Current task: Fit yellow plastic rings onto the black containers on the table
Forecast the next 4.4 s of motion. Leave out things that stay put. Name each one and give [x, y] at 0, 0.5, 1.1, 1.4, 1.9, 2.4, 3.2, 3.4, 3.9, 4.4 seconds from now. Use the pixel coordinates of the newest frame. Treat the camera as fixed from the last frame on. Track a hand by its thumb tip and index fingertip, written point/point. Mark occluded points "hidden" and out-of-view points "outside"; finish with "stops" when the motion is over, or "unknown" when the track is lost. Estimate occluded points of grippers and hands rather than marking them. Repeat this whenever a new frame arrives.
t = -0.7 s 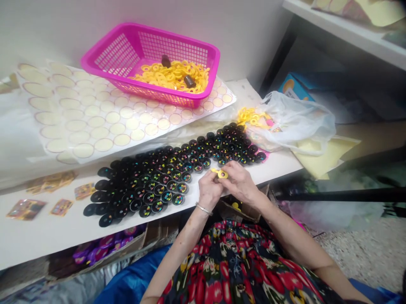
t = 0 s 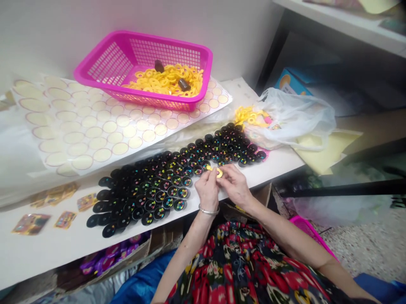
yellow plastic ring: [217, 171] [217, 172] [219, 172] [231, 190] [241, 203] [251, 206] hidden hidden hidden hidden
black round container: [222, 163] [222, 163] [222, 163] [222, 163] [222, 163] [222, 163] [242, 160] [237, 169] [236, 176] [234, 176]
left hand: [217, 169]/[219, 174] [217, 167]/[219, 174] [225, 177]/[225, 173] [241, 195]/[237, 185] [248, 209]/[249, 206] [244, 208]/[252, 197] [246, 162]/[242, 158] [242, 169]/[240, 164] [238, 179]/[238, 173] [238, 180]/[237, 173]
right hand: [219, 177]/[217, 172] [220, 165]/[217, 175] [223, 168]/[220, 177] [237, 175]/[232, 187] [245, 212]/[237, 199] [248, 213]/[240, 195] [271, 123]/[263, 119] [268, 127]/[260, 126] [269, 128]/[259, 126] [265, 148]/[263, 141]

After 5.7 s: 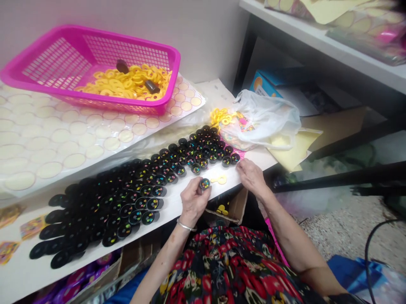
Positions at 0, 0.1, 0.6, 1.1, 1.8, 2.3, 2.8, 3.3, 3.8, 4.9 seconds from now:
right hand: [239, 167]/[236, 169] [240, 166]/[237, 168] [231, 174]/[227, 176] [206, 184]/[205, 189] [206, 186]/[203, 189] [222, 182]/[219, 179] [220, 180]/[218, 184] [234, 174]/[232, 176] [208, 185]/[206, 188] [218, 183]/[220, 177]

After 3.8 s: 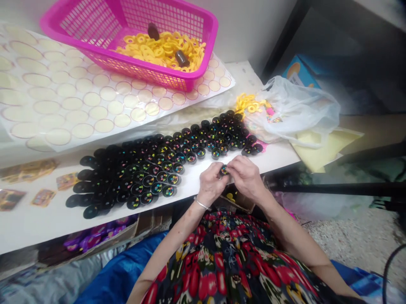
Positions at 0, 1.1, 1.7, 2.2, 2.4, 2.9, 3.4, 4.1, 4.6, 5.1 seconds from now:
black round container: [224, 171] [225, 169] [227, 171] [228, 171] hidden hidden hidden hidden [223, 178] [236, 198]
yellow plastic ring: hidden [240, 166] [226, 169] [229, 168] [228, 170] [226, 172] [225, 172] [225, 172] [225, 176] [238, 196]
left hand: [226, 175]/[227, 171] [228, 175]/[226, 166] [212, 172]/[212, 166] [225, 165]/[227, 168] [227, 165]/[227, 168] [227, 162]/[217, 158] [224, 164]/[222, 165] [222, 174]/[218, 168] [230, 181]/[226, 170] [242, 208]/[246, 190]
right hand: [230, 169]/[227, 172] [238, 170]/[239, 164] [221, 173]/[226, 169] [225, 171]/[225, 166] [232, 161]/[226, 168] [229, 161]/[226, 167] [227, 161]/[226, 167] [230, 167]/[231, 169] [230, 177]/[231, 183] [254, 185]/[233, 185]

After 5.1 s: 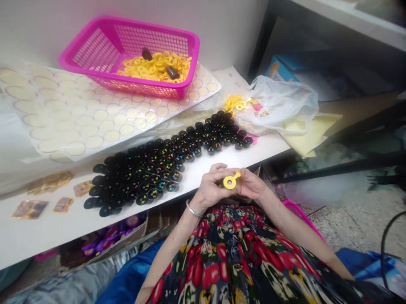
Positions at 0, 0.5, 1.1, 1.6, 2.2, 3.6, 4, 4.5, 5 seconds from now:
yellow plastic ring: [230, 182] [236, 191] [236, 187] hidden hidden hidden hidden hidden hidden
black round container: [239, 145] [239, 145] [239, 145] [239, 145] [238, 142] [232, 157] stops
left hand: [236, 192]/[237, 176] [242, 195]/[245, 193] [236, 192]/[242, 186] [220, 159]/[223, 157] [240, 147]/[238, 146] [233, 162]/[231, 158] stops
right hand: [243, 170]/[226, 173] [238, 202]/[226, 186] [235, 197]/[227, 179] [244, 183]/[242, 180] [254, 143]/[250, 143] [255, 145]/[253, 149] [258, 144]/[257, 148] [254, 148]/[251, 149] [235, 156]/[234, 161]

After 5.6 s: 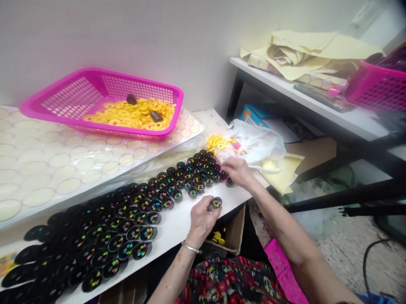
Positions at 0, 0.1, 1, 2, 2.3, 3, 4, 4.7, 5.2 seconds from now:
yellow plastic ring: hidden hidden hidden hidden hidden hidden hidden [224, 142] [226, 231]
left hand: [217, 207]/[216, 202] [217, 207]/[216, 202] [218, 207]/[217, 202] [218, 208]/[217, 202] [219, 208]/[218, 204] [217, 210]/[218, 205] [217, 208]/[216, 204] [219, 209]/[217, 201] [223, 222]/[218, 213]
right hand: [223, 166]/[222, 171] [225, 151]/[223, 153] [243, 182]/[240, 184] [241, 185]/[240, 187] [233, 195]/[231, 197] [221, 202]/[220, 207] [235, 145]/[230, 142] [228, 142]/[225, 146] [227, 223]/[226, 229]

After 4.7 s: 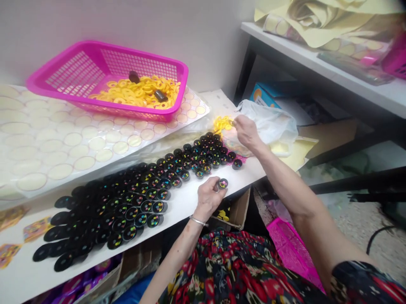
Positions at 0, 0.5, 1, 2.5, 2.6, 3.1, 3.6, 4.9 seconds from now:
black round container: [223, 183] [223, 185] [223, 185] hidden hidden [226, 186] [232, 201] hidden
yellow plastic ring: [231, 123] [231, 208] [229, 190] [227, 187] [227, 186] [228, 184] [233, 200] [230, 208]
left hand: [224, 189]/[223, 182] [228, 200]/[223, 192] [225, 188]/[220, 183] [223, 178]/[224, 181] [222, 179]/[225, 179] [234, 190]/[230, 184] [240, 209]/[237, 198] [234, 213]/[235, 209]
right hand: [235, 124]/[232, 128] [232, 201]/[231, 207] [226, 195]/[223, 188] [223, 176]/[222, 180] [223, 174]/[221, 179] [236, 188]/[234, 182] [246, 216]/[232, 187] [228, 216]/[221, 201]

